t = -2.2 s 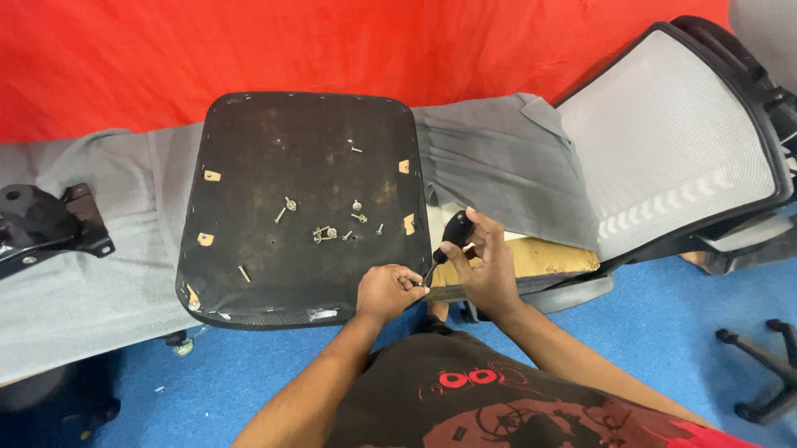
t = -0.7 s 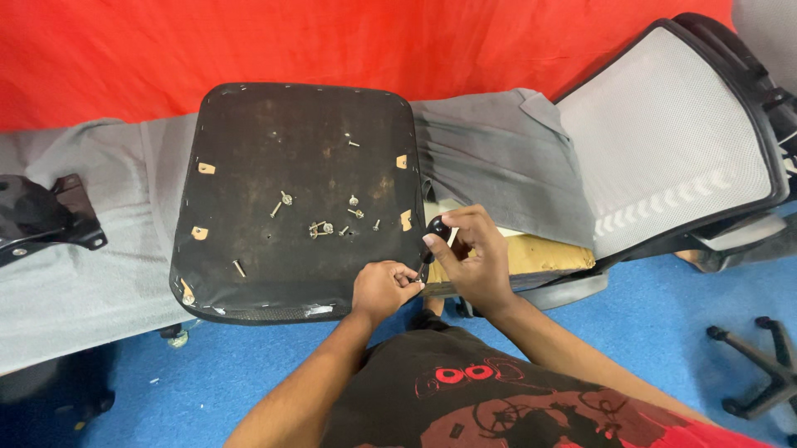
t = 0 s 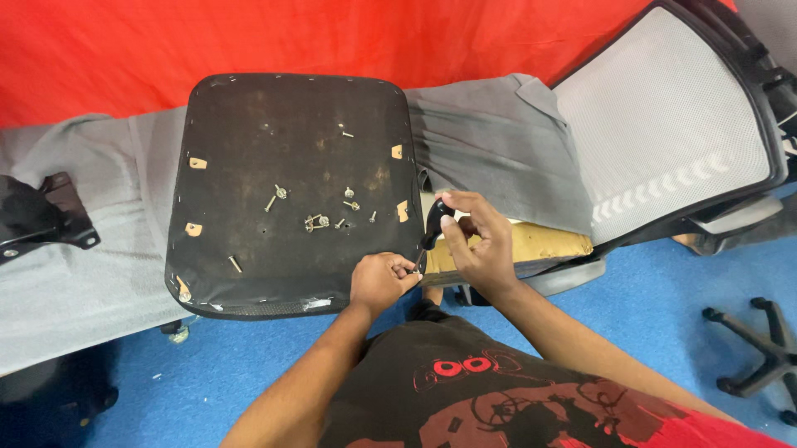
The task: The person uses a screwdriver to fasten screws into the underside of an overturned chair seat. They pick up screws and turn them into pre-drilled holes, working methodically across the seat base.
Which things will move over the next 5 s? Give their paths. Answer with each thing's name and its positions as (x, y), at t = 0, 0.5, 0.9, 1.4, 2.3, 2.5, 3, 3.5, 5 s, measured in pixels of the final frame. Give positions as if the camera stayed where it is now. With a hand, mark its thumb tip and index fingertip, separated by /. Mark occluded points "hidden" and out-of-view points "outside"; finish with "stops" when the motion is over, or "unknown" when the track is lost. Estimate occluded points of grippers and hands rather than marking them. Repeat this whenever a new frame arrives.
black-handled screwdriver: (431, 231) (430, 228) (430, 230) (421, 230) (408, 225) (402, 240) (426, 247) (433, 228) (432, 249)
left hand: (417, 278)/(412, 267) (417, 277)/(412, 268) (414, 278)/(410, 268) (419, 278)/(419, 268) (415, 279)/(407, 273) (408, 273)/(404, 267) (410, 274)/(404, 265) (407, 281)/(397, 282) (405, 283)/(395, 286)
right hand: (446, 219)/(445, 201) (440, 222)/(444, 198) (439, 226)/(442, 206) (422, 240)/(421, 212) (409, 245)/(408, 218) (401, 252)/(395, 230) (431, 254)/(419, 243) (439, 237)/(429, 225) (430, 258)/(419, 245)

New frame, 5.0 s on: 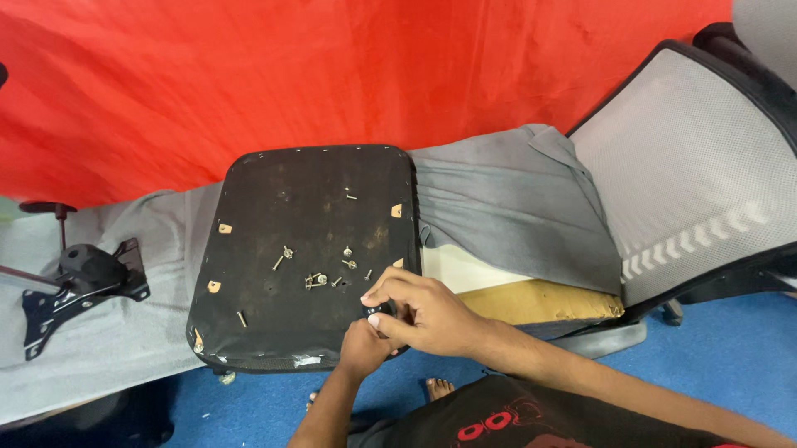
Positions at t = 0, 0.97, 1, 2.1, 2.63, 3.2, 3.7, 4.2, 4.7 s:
black-handled screwdriver: (381, 311) (389, 295) (389, 295) (392, 286) (391, 284) (392, 288) (384, 287) stops
right hand: (377, 320)/(370, 306) (390, 292)/(378, 277) (391, 289)/(380, 275) (385, 288)/(376, 275) (381, 290)/(378, 277) (385, 287)/(379, 280) (380, 288)/(375, 278) (379, 286)/(377, 277) (383, 283)/(383, 268)

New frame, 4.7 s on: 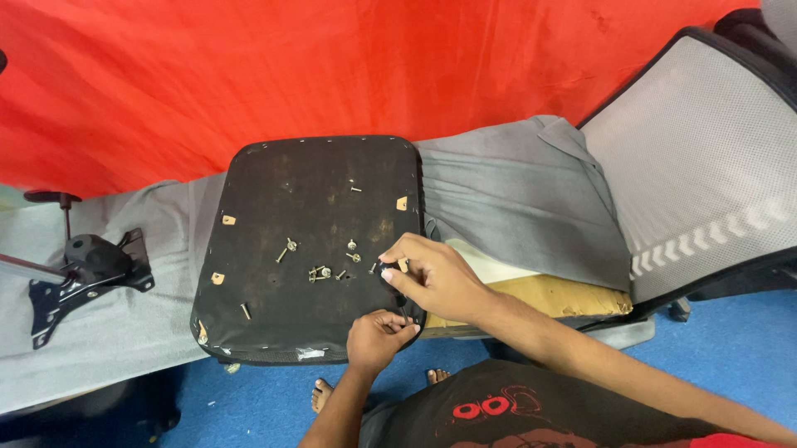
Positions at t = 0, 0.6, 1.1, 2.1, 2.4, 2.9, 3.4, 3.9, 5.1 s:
black-handled screwdriver: (392, 275) (395, 279) (394, 277) (392, 286) (391, 286) (392, 280) (404, 291) (404, 293) (405, 300)
right hand: (388, 277)/(388, 262) (383, 283)/(384, 274) (385, 280)/(386, 271) (385, 288)/(377, 278) (387, 283)/(383, 277) (387, 284)/(381, 269) (399, 271)/(402, 268) (389, 292)/(399, 278) (383, 290)/(391, 296)

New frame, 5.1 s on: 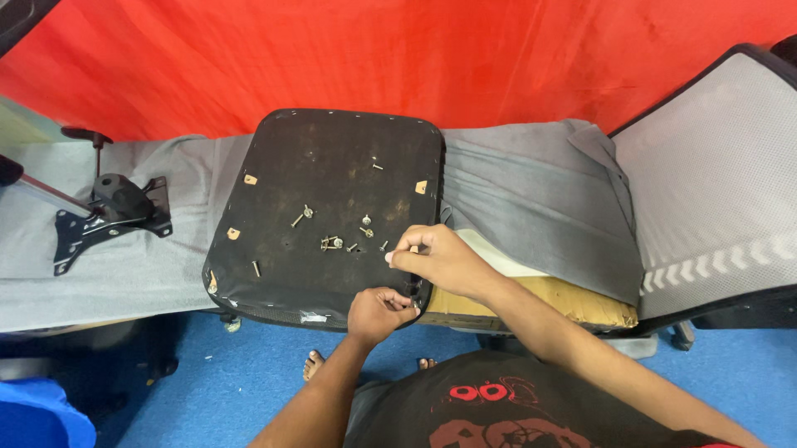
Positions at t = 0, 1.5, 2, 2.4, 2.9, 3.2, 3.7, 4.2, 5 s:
black-handled screwdriver: (411, 273) (387, 251) (371, 262) (371, 259) (379, 261) (374, 268) (359, 269) (338, 304) (381, 277)
left hand: (417, 312)/(410, 306) (410, 311)/(400, 307) (400, 310)/(391, 313) (400, 307)/(400, 303) (403, 304)/(407, 298) (405, 305)/(407, 299) (396, 309)/(393, 311) (389, 302)/(392, 308) (402, 312)/(401, 305)
right hand: (391, 259)/(398, 267) (376, 247)/(376, 254) (357, 284)/(366, 273) (359, 241)/(355, 246) (394, 235)/(378, 252) (381, 249)/(369, 256) (361, 244)/(346, 249) (342, 298)/(310, 294) (366, 263)/(363, 272)

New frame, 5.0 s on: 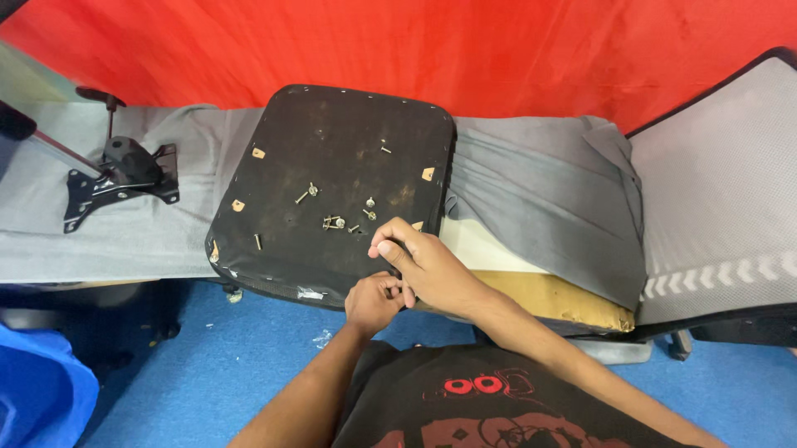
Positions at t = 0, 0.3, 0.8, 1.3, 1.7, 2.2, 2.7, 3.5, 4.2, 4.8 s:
black-handled screwdriver: (394, 260) (406, 263) (405, 250) (410, 249) (408, 255) (413, 253) (409, 252) (404, 254) stops
right hand: (381, 244)/(377, 253) (393, 236)/(383, 237) (398, 239)/(398, 228) (410, 241)/(409, 224) (406, 262)/(405, 240) (415, 255)/(412, 244) (413, 246)/(414, 234) (402, 248)/(407, 237) (404, 246)/(401, 233) (402, 236)/(407, 234)

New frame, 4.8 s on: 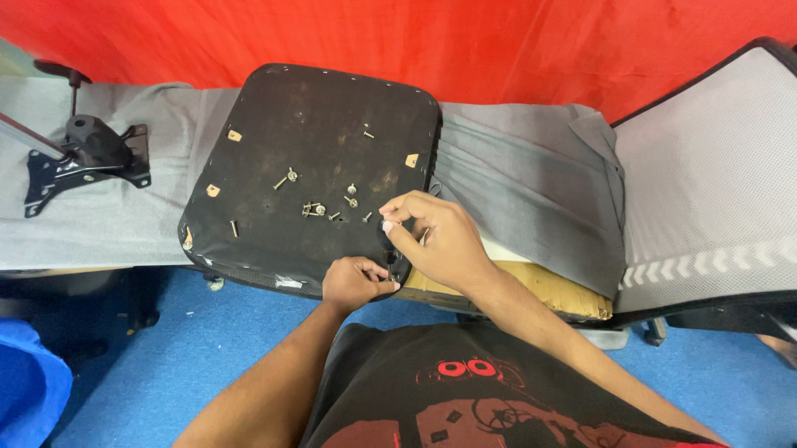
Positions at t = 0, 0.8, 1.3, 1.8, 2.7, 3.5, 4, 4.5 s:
right hand: (388, 227)/(393, 225) (385, 229)/(397, 221) (384, 233)/(391, 221) (386, 234)/(401, 226) (380, 237)/(379, 228) (378, 247)/(381, 231) (383, 240)/(392, 225) (389, 234)/(388, 229)

